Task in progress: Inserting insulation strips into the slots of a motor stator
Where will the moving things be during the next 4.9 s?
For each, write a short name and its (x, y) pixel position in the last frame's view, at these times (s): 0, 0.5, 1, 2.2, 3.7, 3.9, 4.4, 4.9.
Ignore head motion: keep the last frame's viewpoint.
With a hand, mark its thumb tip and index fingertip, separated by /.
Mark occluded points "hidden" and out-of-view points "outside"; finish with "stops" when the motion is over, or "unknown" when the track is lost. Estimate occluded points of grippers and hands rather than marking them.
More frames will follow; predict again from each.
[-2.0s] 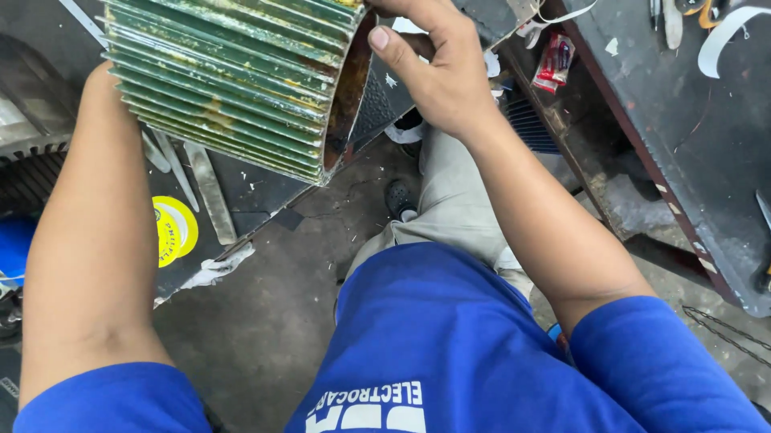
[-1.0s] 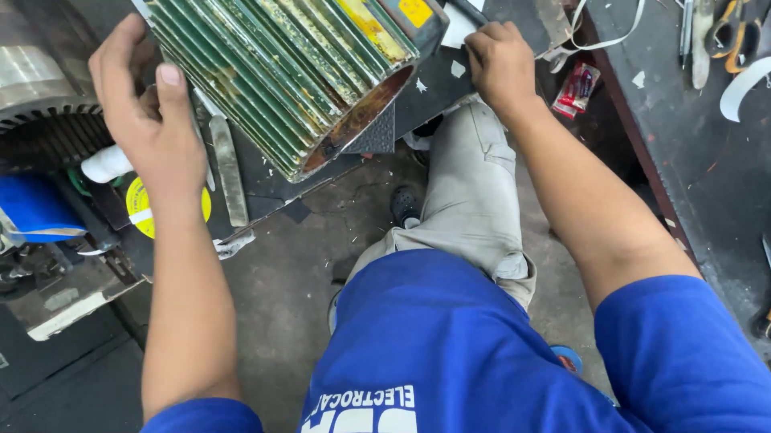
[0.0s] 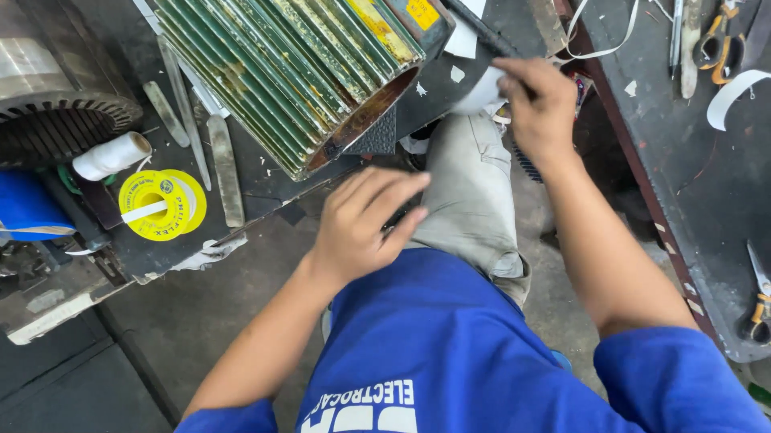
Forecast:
white insulation strip: (481, 91) (452, 174) (445, 175) (447, 183) (432, 209) (435, 206) (390, 147) (380, 142)
left hand: (428, 206)/(426, 182) (453, 161)/(453, 140) (441, 174)/(443, 170) (445, 186)/(447, 176) (415, 204)/(416, 211) (411, 199)/(421, 206) (257, 68)/outside (258, 71)/outside
right hand: (505, 78)/(496, 64) (468, 158)/(467, 151) (452, 167)/(449, 170) (456, 185)/(455, 179) (418, 214)/(413, 196) (420, 208)/(417, 194) (381, 144)/(384, 139) (366, 131)/(372, 128)

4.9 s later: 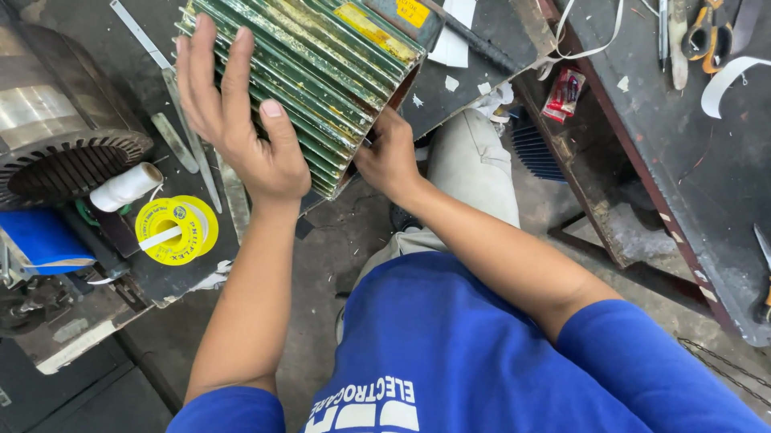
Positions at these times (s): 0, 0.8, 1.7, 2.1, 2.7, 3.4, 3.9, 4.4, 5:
white insulation strip: (383, 157) (367, 149) (377, 152) (370, 143) (368, 144) (366, 146) hidden hidden hidden
left hand: (267, 107)/(246, 35) (264, 110)/(243, 38) (273, 110)/(251, 42) (273, 113)/(251, 42) (267, 111)/(248, 40) (261, 107)/(247, 40) (253, 108)/(243, 40) (233, 104)/(235, 38) (361, 179)/(342, 164)
right hand: (368, 147)/(374, 144) (354, 154)/(356, 109) (365, 144)/(359, 137) (361, 145)/(354, 115) (385, 147)/(400, 149) (369, 149)/(392, 152) (355, 155)/(353, 145) (345, 151)/(375, 163) (346, 142)/(362, 159)

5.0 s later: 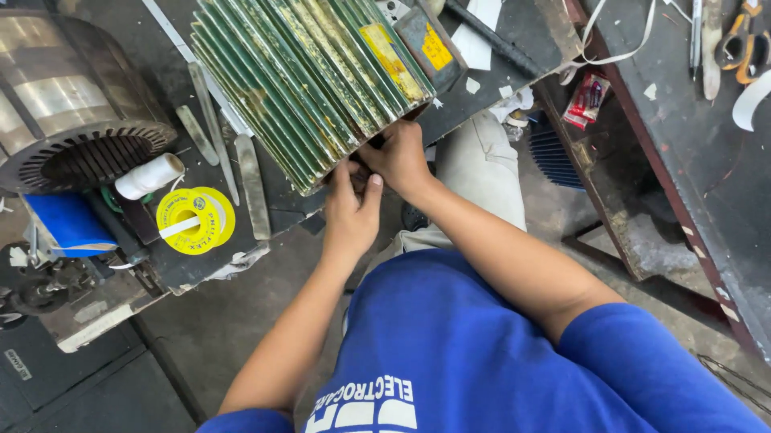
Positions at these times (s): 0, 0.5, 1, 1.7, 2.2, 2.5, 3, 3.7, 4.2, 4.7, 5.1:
green finned motor stator: (316, 82) (314, 82) (313, 88) (313, 89) (312, 88) (314, 95) (358, 79) (343, 66) (352, 55) (351, 48) (347, 50)
left hand: (379, 178)/(360, 162) (375, 180)/(356, 166) (370, 181)/(353, 164) (371, 188)/(349, 158) (294, 205)/(296, 184) (239, 102)/(185, 42) (312, 183)/(298, 162) (288, 156)/(277, 133) (382, 60)/(401, 64) (375, 64)/(395, 61) (372, 74)/(388, 69)
right hand: (365, 140)/(380, 158) (360, 144)/(389, 166) (362, 142)/(385, 163) (356, 143)/(374, 153) (358, 135)/(364, 133) (420, 134)/(410, 130) (487, 79)/(518, 20) (426, 38)/(417, 12) (429, 35)/(423, 14) (427, 40)/outside (425, 42)/outside

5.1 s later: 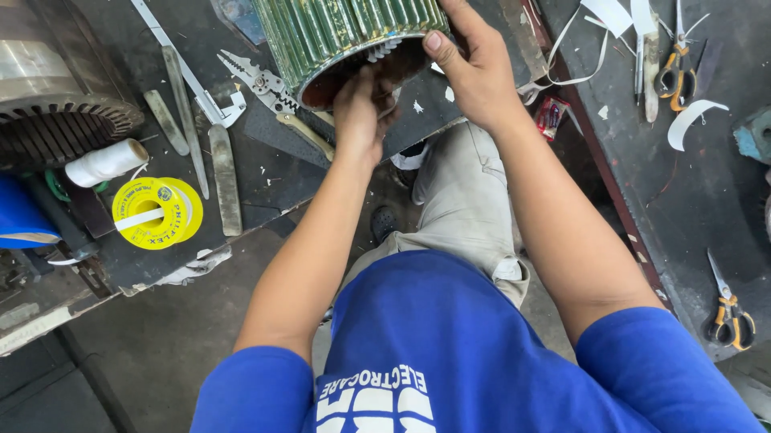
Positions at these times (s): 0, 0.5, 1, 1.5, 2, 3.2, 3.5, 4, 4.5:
green finned motor stator: (349, 38) (357, 51) (315, 65) (319, 72) stops
white insulation strip: (460, 57) (460, 57) (460, 62) (460, 65) (490, 166) (491, 212) (498, 229) (487, 214) (459, 203)
left hand: (365, 69)/(379, 68) (274, 136)/(242, 93) (286, 103)/(270, 38) (281, 105)/(269, 35) (469, 188)/(463, 133) (452, 201)/(450, 168) (477, 201)/(480, 178) (468, 196)/(467, 192) (431, 182)/(430, 185)
right hand: (429, 36)/outside (382, 231)/(364, 207) (465, 88)/(465, 58) (464, 79)/(461, 74) (483, 143)/(492, 125) (489, 177)/(494, 143) (483, 190)/(491, 178) (472, 191)/(472, 193) (454, 199)/(456, 201)

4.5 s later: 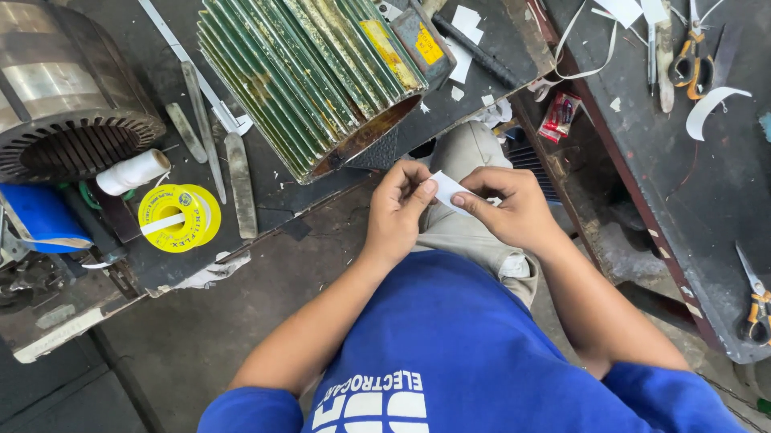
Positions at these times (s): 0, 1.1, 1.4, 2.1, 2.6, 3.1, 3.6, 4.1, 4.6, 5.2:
green finned motor stator: (313, 78) (313, 78) (313, 78) (313, 78) (313, 78) (323, 77) stops
white insulation strip: (449, 192) (478, 215) (473, 227) (472, 236) (459, 219) (466, 191) (386, 126) (383, 126) (386, 139) (389, 145)
left hand: (431, 178)/(431, 182) (415, 185)/(420, 174) (461, 211)/(467, 206) (451, 235)/(454, 243) (407, 216)/(429, 217) (325, 44)/(326, 7) (328, 38)/(332, 10) stops
right hand: (455, 194)/(456, 196) (501, 192)/(454, 188) (482, 227)/(451, 201) (448, 263)/(439, 220) (444, 224)/(447, 215) (447, 190)/(453, 185) (371, 122)/(384, 128) (388, 137)/(399, 135) (373, 133)/(369, 116) (376, 142)/(376, 128)

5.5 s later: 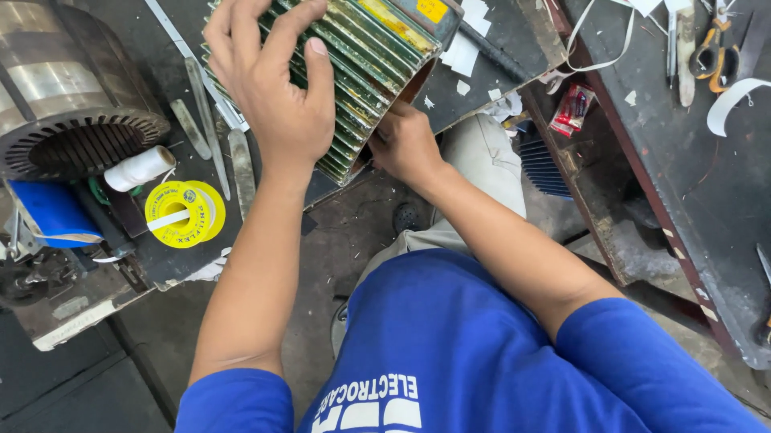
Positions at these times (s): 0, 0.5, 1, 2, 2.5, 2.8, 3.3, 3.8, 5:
green finned motor stator: (325, 75) (325, 75) (320, 74) (317, 73) (311, 76) (312, 78) (308, 74) (307, 74) hidden
left hand: (312, 36)/(325, 3) (314, 36)/(327, 3) (310, 35)/(321, 4) (300, 36)/(316, 10) (278, 41)/(299, 17) (277, 39)/(301, 20) (265, 34)/(297, 19) (264, 33)/(297, 19) (346, 161)/(342, 135)
right hand: (381, 134)/(390, 139) (392, 131)/(399, 134) (389, 131)/(403, 131) (373, 137)/(382, 139) (363, 138)/(375, 139) (371, 140)/(391, 149) (379, 136)/(396, 151) (377, 138)/(394, 154) unknown

